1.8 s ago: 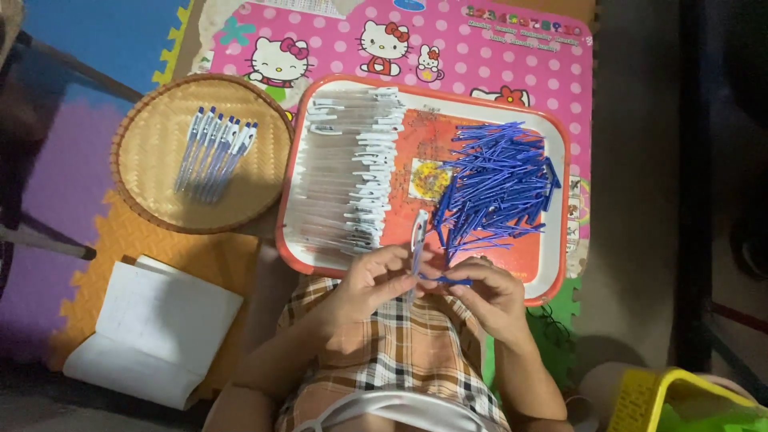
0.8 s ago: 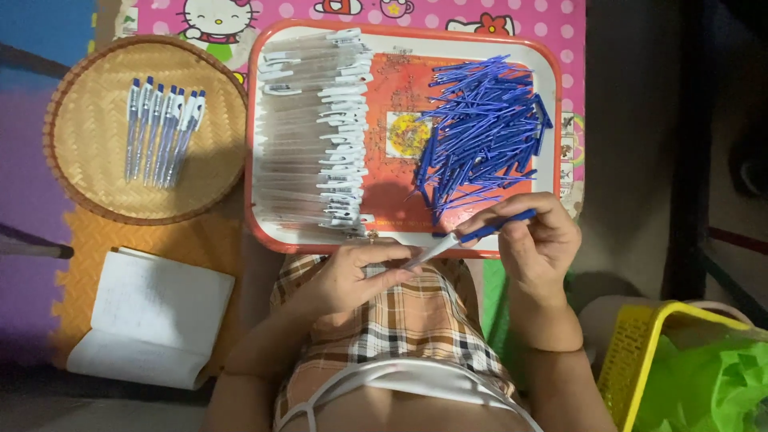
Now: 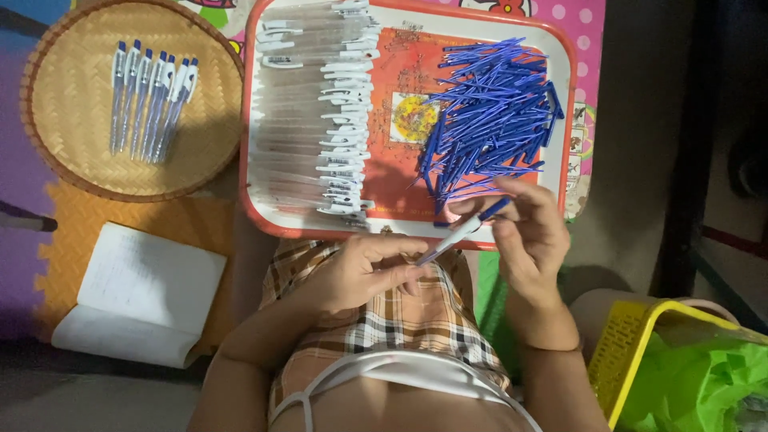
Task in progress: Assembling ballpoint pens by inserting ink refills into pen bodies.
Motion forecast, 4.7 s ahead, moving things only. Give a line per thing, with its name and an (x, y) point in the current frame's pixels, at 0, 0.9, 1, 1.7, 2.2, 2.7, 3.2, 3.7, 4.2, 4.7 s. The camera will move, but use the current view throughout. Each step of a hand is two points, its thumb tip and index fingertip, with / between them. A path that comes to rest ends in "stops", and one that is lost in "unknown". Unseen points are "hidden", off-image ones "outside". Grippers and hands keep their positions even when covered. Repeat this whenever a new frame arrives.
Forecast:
clear pen body with white clip: (439, 248) (430, 238) (428, 245) (386, 218) (84, 89) (104, 88) stops
dark blue pen plunger: (492, 210) (479, 220) (478, 236) (224, 107) (88, 37) (108, 36) stops
left hand: (419, 273)/(439, 248) (418, 250)/(430, 232) (416, 249)/(428, 236) (368, 228)/(371, 204) (101, 95)/(91, 71) (118, 85)/(93, 58) (403, 111)/(409, 99) (416, 117)/(420, 116) (430, 122)/(426, 113) (425, 124)/(421, 119)
right hand: (487, 221)/(493, 181) (468, 252)/(426, 216) (502, 233)/(427, 236) (439, 233)/(454, 185) (528, 200)/(553, 171) (527, 197)/(550, 171) (524, 198)/(536, 172) (519, 175)/(520, 152) (488, 80)/(488, 77) (508, 94)/(513, 88)

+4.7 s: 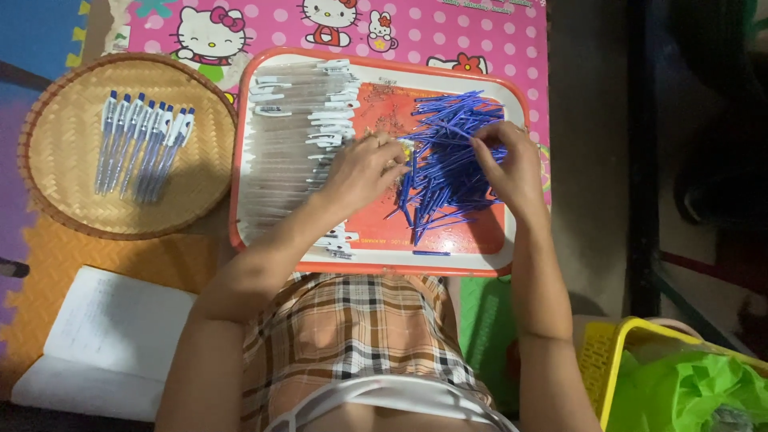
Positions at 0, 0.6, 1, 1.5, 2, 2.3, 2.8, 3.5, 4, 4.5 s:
thin blue ink refill: (462, 133) (492, 206) (488, 213) (493, 252) (485, 255) (457, 250) (490, 242) (505, 246) (468, 293) (461, 290)
left hand: (402, 168)/(398, 164) (390, 159)/(412, 146) (395, 153)/(405, 139) (422, 229)/(430, 210) (419, 240)/(426, 215) (437, 256)/(443, 232) (342, 236)/(363, 204) (408, 295)/(434, 295) (402, 292)/(409, 287) (397, 311)/(413, 300)
right hand: (472, 142)/(476, 137) (516, 203)/(512, 200) (520, 208)/(515, 207) (534, 261)/(531, 253) (515, 266)/(511, 260) (488, 247)/(475, 243) (505, 238)/(497, 230) (525, 243)/(517, 236) (490, 263)/(479, 264) (483, 260)/(470, 260)

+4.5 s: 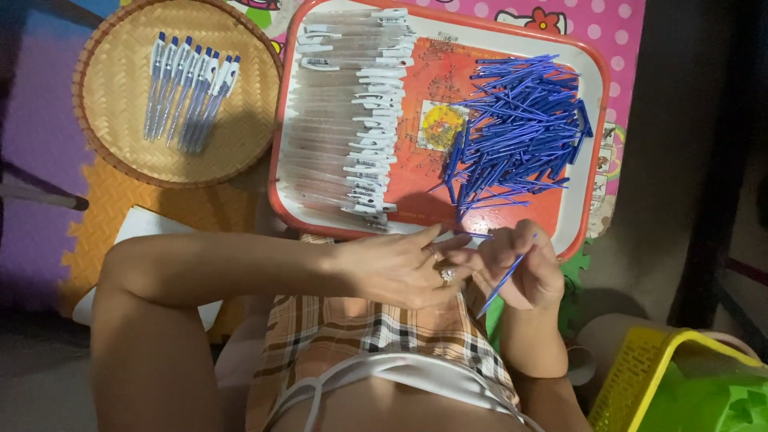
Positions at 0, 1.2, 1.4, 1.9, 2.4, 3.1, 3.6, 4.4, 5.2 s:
thin blue ink refill: (506, 277) (451, 271) (453, 278) (459, 286) (470, 346) (486, 251) (523, 211) (507, 219) (499, 225)
clear pen body with white clip: hidden hidden hidden hidden hidden hidden hidden (390, 158) (419, 207)
left hand: (432, 289)/(450, 280) (443, 247)/(499, 255) (446, 255)/(498, 259) (441, 270)/(506, 281) (474, 381)/(512, 375) (495, 269)/(522, 232) (297, 87)/(326, 52) (407, 163)/(415, 170) (436, 213)/(472, 200)
right hand: (535, 249)/(521, 248) (443, 255)/(471, 197) (434, 260)/(463, 198) (433, 268)/(462, 198) (482, 290)/(487, 246) (510, 244)/(504, 233) (545, 226)/(544, 215) (539, 233)/(536, 219) (535, 238)/(525, 224)

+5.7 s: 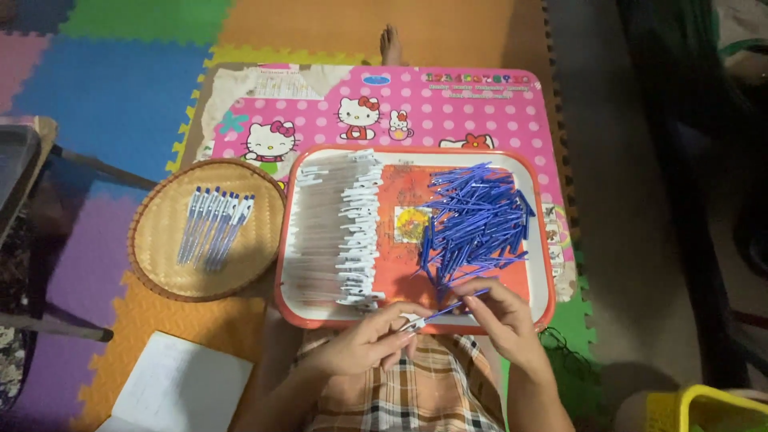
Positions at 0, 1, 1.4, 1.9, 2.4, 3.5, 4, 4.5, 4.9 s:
clear pen body with white clip: (400, 330) (391, 317) (392, 306) (396, 306) (429, 287) (419, 339) (430, 348) (447, 327) (449, 324)
dark blue pen plunger: hidden hidden hidden hidden (476, 291) (452, 306) (453, 326) (474, 291) (477, 287)
left hand: (408, 336)/(430, 315) (394, 325)/(409, 301) (395, 313)/(409, 298) (399, 310)/(416, 296) (455, 298)/(456, 281) (434, 344)/(454, 333) (445, 354)/(467, 338) (467, 338)/(475, 342) (465, 341)/(485, 330)
right hand: (471, 298)/(457, 291) (411, 317)/(400, 290) (502, 266)/(495, 256) (518, 239)/(520, 241) (487, 301)/(483, 294) (445, 316)/(442, 307) (467, 322)/(454, 315) (479, 283)/(469, 282) (483, 286)/(469, 284)

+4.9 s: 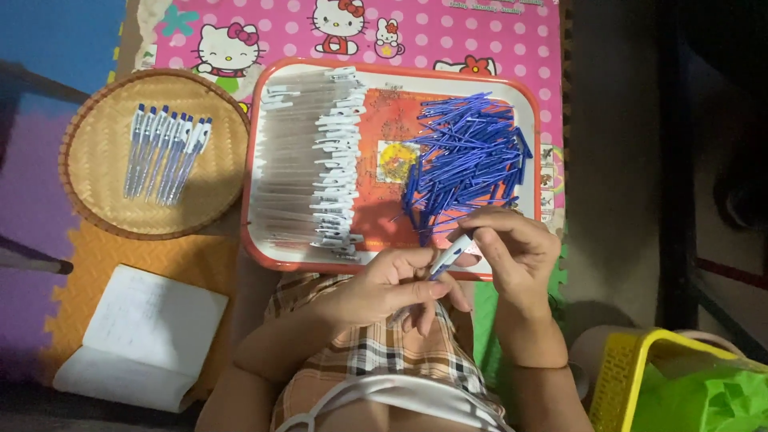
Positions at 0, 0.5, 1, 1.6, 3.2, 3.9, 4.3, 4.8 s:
clear pen body with white clip: (434, 271) (431, 270) (442, 271) (447, 281) (153, 144) (129, 146) stops
dark blue pen plunger: (470, 233) (465, 232) (478, 231) (487, 244) hidden (136, 104) stops
left hand: (449, 288)/(471, 277) (450, 284)/(466, 282) (459, 282)/(484, 262) (468, 290)/(487, 285) (190, 155)/(174, 144) (189, 132)/(175, 110) (382, 172)/(395, 162) (398, 171)/(397, 170)
right hand: (475, 231)/(460, 228) (475, 244)/(458, 224) (481, 230)/(478, 224) (490, 259)/(479, 233) (497, 233)/(507, 211) (498, 227)/(501, 215) (480, 234)/(478, 225) (527, 211)/(525, 205)

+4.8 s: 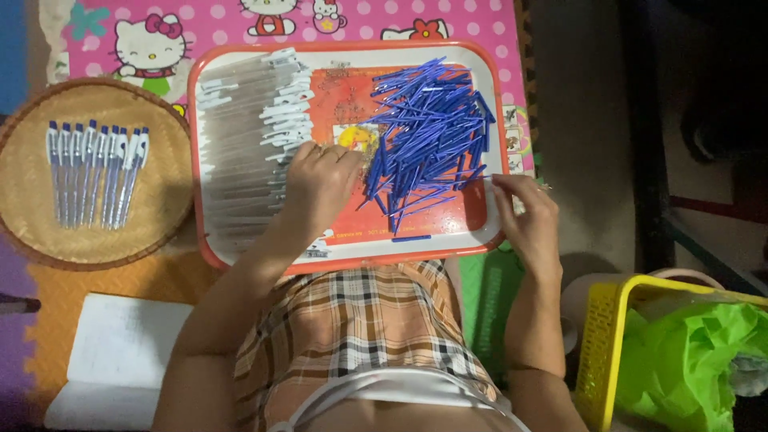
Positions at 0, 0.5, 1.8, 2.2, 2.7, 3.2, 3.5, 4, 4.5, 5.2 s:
thin blue ink refill: (462, 181) (466, 181) (489, 223) (462, 229) (452, 248) (383, 242) (373, 223) (479, 233) (495, 235) (442, 259)
left hand: (358, 163)/(356, 162) (362, 171)/(365, 167) (347, 206)/(354, 202) (354, 200)/(358, 195) (364, 242)/(365, 228) (368, 242)/(365, 231) (343, 222)/(344, 200) (308, 220)/(316, 213) (362, 259)/(373, 236) (369, 263)/(373, 255)
right hand: (495, 187)/(491, 181) (483, 187)/(481, 183) (548, 227)/(535, 219) (520, 229)/(507, 221) (516, 242)/(499, 234) (386, 237)/(372, 229) (374, 231)/(367, 222) (513, 215)/(487, 199) (503, 236)/(507, 225) (489, 258)/(470, 256)

